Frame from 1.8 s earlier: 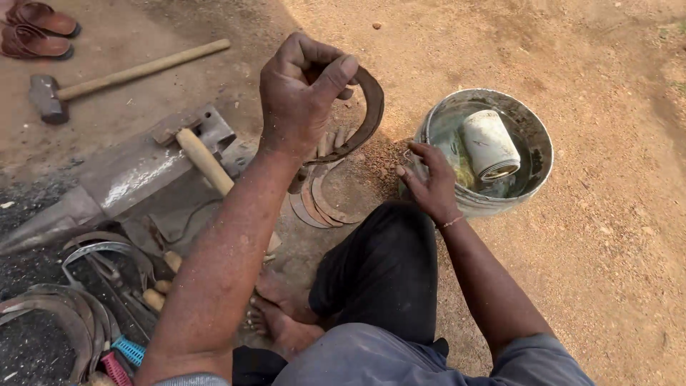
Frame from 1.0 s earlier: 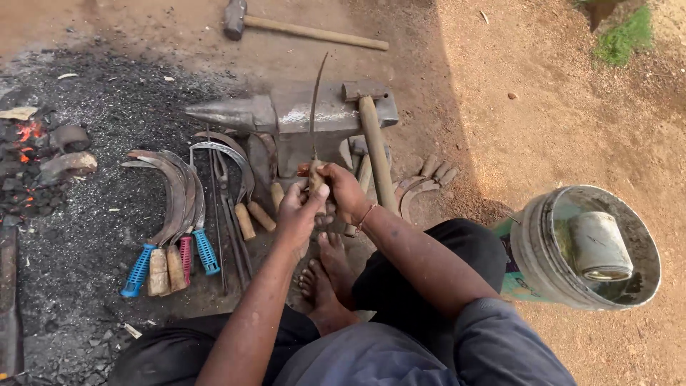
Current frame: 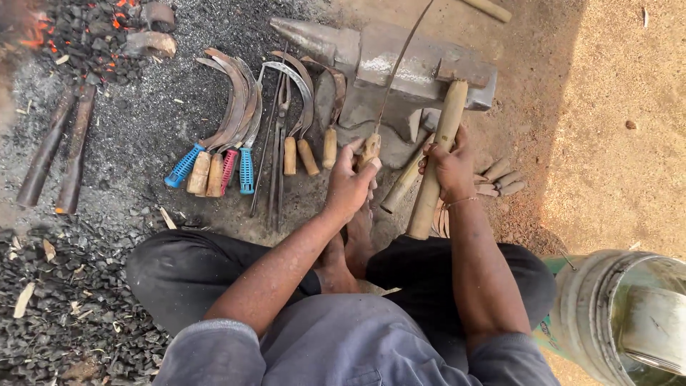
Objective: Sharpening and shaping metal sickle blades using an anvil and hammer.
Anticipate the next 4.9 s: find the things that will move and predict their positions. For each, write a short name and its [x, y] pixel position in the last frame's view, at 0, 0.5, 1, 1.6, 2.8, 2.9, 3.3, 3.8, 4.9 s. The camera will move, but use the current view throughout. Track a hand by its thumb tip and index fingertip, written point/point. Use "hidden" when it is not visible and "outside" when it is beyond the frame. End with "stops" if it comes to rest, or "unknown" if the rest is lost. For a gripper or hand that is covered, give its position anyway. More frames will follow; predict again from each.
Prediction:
thin sickle with tan wooden handle: [387, 96] [352, 122] [353, 116] [394, 97] [406, 134] [401, 123] [353, 113] [372, 102] [375, 100]
hand hammer with thick wooden handle: [445, 134] [461, 96] [448, 102] [466, 125] [450, 89] [482, 78] [466, 100] [469, 121] [474, 130]
left hand: [376, 163]/[368, 145] [329, 193]/[336, 173] [327, 190]/[334, 169] [385, 183]/[374, 153] [345, 184]/[356, 182] [345, 188]/[353, 172] [343, 198]/[345, 169] [360, 188]/[350, 153] [341, 167]/[352, 147]
right hand: [429, 147]/[444, 120] [445, 139]/[467, 88] [438, 148]/[463, 87] [446, 164]/[479, 114] [448, 144]/[454, 84] [459, 141]/[490, 76] [454, 151]/[464, 95] [455, 164]/[480, 115] [456, 172]/[492, 122]

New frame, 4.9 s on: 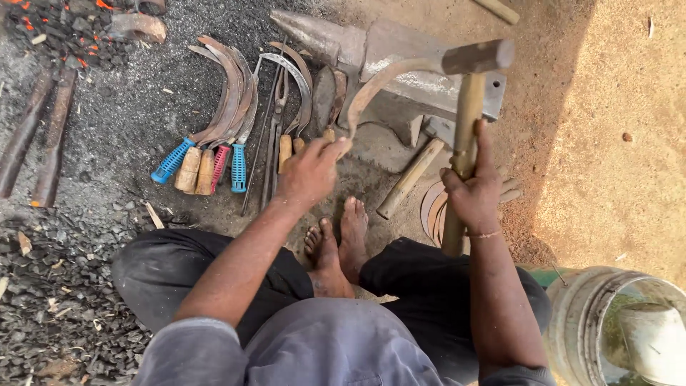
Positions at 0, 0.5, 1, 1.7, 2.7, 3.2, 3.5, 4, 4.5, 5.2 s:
thin sickle with tan wooden handle: [367, 94] [347, 96] [359, 90] [380, 52] [431, 67] [418, 67] [462, 75] [478, 60] [239, 108] [313, 85]
hand hammer with thick wooden handle: [466, 129] [460, 100] [469, 83] [444, 128] [458, 140] [461, 134] [500, 95] [452, 104] [434, 127] [433, 111]
left hand: [331, 163]/[342, 143] [307, 171]/[315, 151] [307, 153]/[327, 129] [334, 104]/[345, 85] [365, 143]/[367, 132] [378, 81]/[379, 58] [405, 81]/[408, 56] [405, 72]/[404, 51] [245, 163]/[254, 168] [302, 133]/[296, 131]
right hand: [447, 172]/[485, 121] [447, 148]/[474, 81] [452, 132]/[489, 71] [446, 172]/[457, 119] [439, 177]/[470, 126] [442, 178]/[476, 123] [464, 153]/[526, 93] [439, 150]/[469, 88] [426, 154]/[449, 109] [509, 163]/[523, 145]

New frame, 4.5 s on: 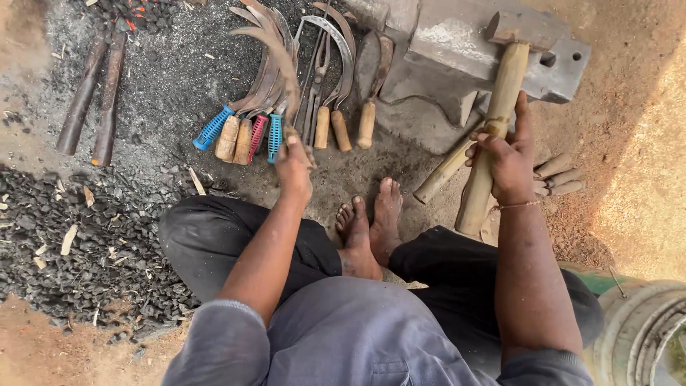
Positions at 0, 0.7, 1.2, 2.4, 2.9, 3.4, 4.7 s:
thin sickle with tan wooden handle: [290, 80] [365, 63] stops
rusty sickle with dark wooden handle: [529, 184] [529, 184] [529, 184] [529, 184] [503, 116] [474, 42] [410, 68]
hand hammer with thick wooden handle: [501, 113] [502, 94] [502, 94] [502, 94] [502, 94] [502, 94] outside
left hand: [292, 134]/[301, 139] [352, 104]/[345, 102] [337, 128]/[321, 99] [370, 161]/[360, 132] [481, 191]/[479, 118] [451, 183]/[460, 167] [410, 180]/[411, 155]
right hand: [485, 141]/[522, 90] [585, 159]/[608, 139] [595, 162]/[631, 143] [454, 208]/[464, 189] [549, 135]/[570, 102] [657, 23]/outside outside

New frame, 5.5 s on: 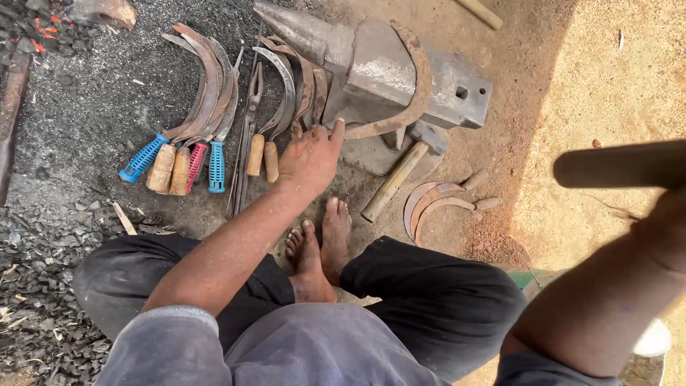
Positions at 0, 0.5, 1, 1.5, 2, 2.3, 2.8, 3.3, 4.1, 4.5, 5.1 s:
rusty sickle with dark wooden handle: [407, 116] [412, 134] [413, 142] [413, 136] [372, 87] [369, 72] [350, 71] [339, 71] [382, 94] [381, 80] [229, 99]
hand hammer with thick wooden handle: [654, 164] [569, 79] [511, 73] [444, 85] [597, 120] [453, 79] [483, 75] [467, 87] [435, 112] stops
left hand: [324, 152]/[334, 119] [313, 170]/[331, 136] [313, 174]/[334, 143] [309, 170]/[328, 141] [350, 156]/[368, 155] [326, 120]/[366, 141] [338, 149]/[352, 158] [330, 153]/[347, 165] [368, 160]/[362, 141] [380, 136]/[363, 117] [377, 199]/[391, 149]
right hand: [580, 128]/outside [518, 125]/[592, 94] [469, 124]/[523, 87] [443, 134]/[454, 69] [554, 121]/[682, 114] [436, 125]/[466, 63] [457, 118]/[499, 47] [447, 140]/[477, 91] [413, 138]/[421, 114] [395, 144]/[394, 121] [407, 191]/[384, 180]

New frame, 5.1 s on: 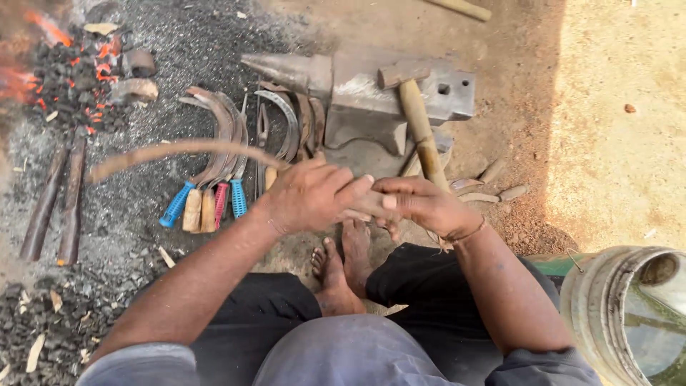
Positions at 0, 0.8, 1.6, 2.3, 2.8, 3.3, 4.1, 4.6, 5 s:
rusty sickle with dark wooden handle: [236, 149] [251, 135] [215, 133] outside [317, 21] [317, 82] [386, 118] [381, 117] [376, 113]
hand hammer with thick wooden handle: [420, 131] [524, 75] [384, 119] [391, 134] [391, 134] [391, 134] [516, 40] [434, 56] [424, 104]
left hand: [361, 215]/[362, 166] [340, 106]/[319, 93] [308, 81]/[287, 67] outside [308, 104]/[311, 78] [340, 168]/[333, 167] [345, 186]/[369, 192] [344, 189]/[366, 195] [342, 182]/[362, 186]
right hand: [388, 201]/[368, 195] [470, 122]/[553, 72] [383, 168]/[401, 105] [617, 242]/[622, 258] [597, 280]/[598, 273] [604, 181]/[614, 172] [453, 113]/[527, 52] [420, 121]/[438, 59] [433, 146]/[435, 93]

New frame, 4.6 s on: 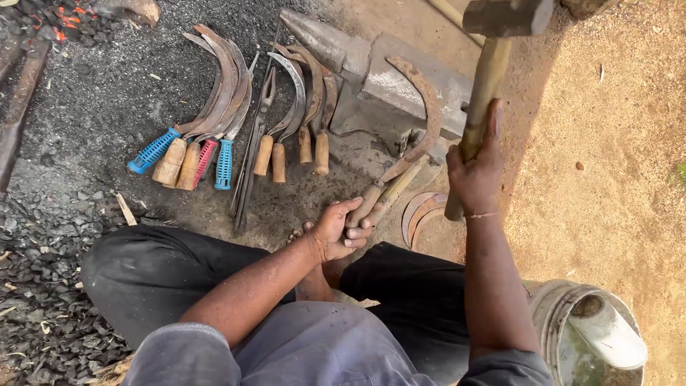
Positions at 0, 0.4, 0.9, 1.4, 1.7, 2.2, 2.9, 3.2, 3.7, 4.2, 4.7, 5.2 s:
rusty sickle with dark wooden handle: [427, 142] [421, 136] [381, 100] [233, 94] [303, 94] [321, 128] stops
rusty sickle with pale wooden handle: [429, 217] [429, 217] [429, 217] [429, 217] [429, 217] [429, 217] [429, 217] [429, 217] [468, 225] [477, 121] [332, 112] [321, 110]
hand hammer with thick wooden handle: [482, 96] [453, 136] [443, 158] [439, 163] [435, 154] [445, 158] [422, 139] [422, 139] [422, 139] [422, 139] [433, 157] [455, 110]
left hand: [360, 198]/[379, 209] [357, 190]/[375, 198] [341, 180]/[345, 162] [243, 156]/[235, 152] [299, 160]/[291, 156] [297, 151]/[292, 154] [194, 143]/[189, 138] [245, 189]/[239, 172] [294, 170]/[289, 151] [459, 254]/[478, 188] [338, 196]/[338, 180] [318, 188]/[312, 172]
right hand: [450, 152]/[490, 101] [450, 178]/[468, 129] [427, 188]/[453, 143] [423, 182]/[453, 148] [418, 177]/[449, 143] [430, 180]/[464, 146] [449, 246]/[459, 238] [401, 243]/[411, 242] [467, 230]/[467, 233] outside [437, 138]/[458, 135] [431, 141]/[473, 96]

